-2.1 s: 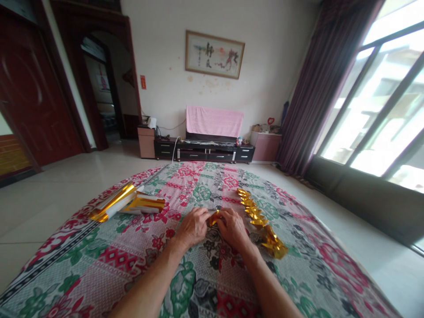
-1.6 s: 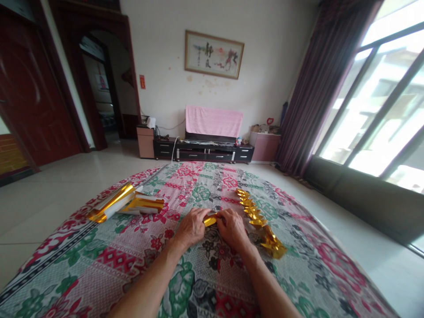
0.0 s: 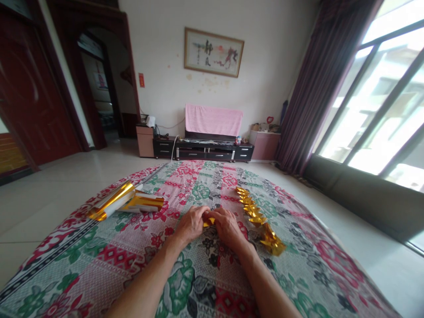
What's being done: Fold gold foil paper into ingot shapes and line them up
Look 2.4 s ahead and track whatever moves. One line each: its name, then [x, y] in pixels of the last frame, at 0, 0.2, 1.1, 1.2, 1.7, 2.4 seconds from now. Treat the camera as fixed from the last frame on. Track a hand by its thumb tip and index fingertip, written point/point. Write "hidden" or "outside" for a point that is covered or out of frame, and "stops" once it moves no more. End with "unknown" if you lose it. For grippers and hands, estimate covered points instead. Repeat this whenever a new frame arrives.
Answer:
left hand: [199, 219]/[210, 210] [197, 216]/[207, 208] [203, 218]/[207, 222] stops
right hand: [216, 220]/[206, 215] [217, 221]/[206, 217] [215, 220]/[209, 222] [215, 219]/[209, 223] [213, 223]/[203, 221] [208, 222]/[206, 225]

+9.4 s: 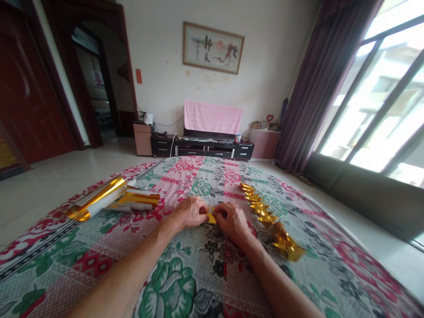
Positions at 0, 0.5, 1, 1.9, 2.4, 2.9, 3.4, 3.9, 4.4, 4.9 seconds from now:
right hand: [221, 215]/[216, 214] [220, 219]/[211, 217] [216, 216]/[212, 218] [219, 222]/[210, 222] [216, 222]/[209, 221] [215, 220]/[210, 221] [219, 215]/[211, 215] [218, 215]/[212, 216] [219, 216]/[211, 214] [219, 216]/[212, 211]

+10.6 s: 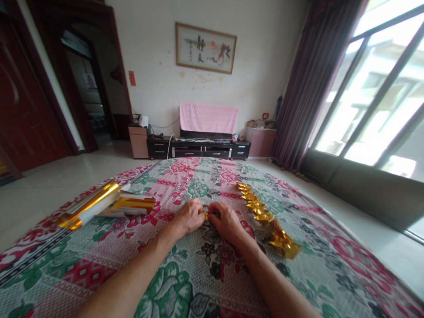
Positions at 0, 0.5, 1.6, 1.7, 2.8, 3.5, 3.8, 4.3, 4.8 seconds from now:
left hand: [201, 214]/[203, 220] [201, 215]/[202, 218] [200, 215]/[200, 220] [200, 214]/[200, 220] [199, 216]/[202, 214] [194, 206]/[201, 201] [199, 210]/[205, 206] [201, 214]/[206, 215] [202, 216]/[205, 218]

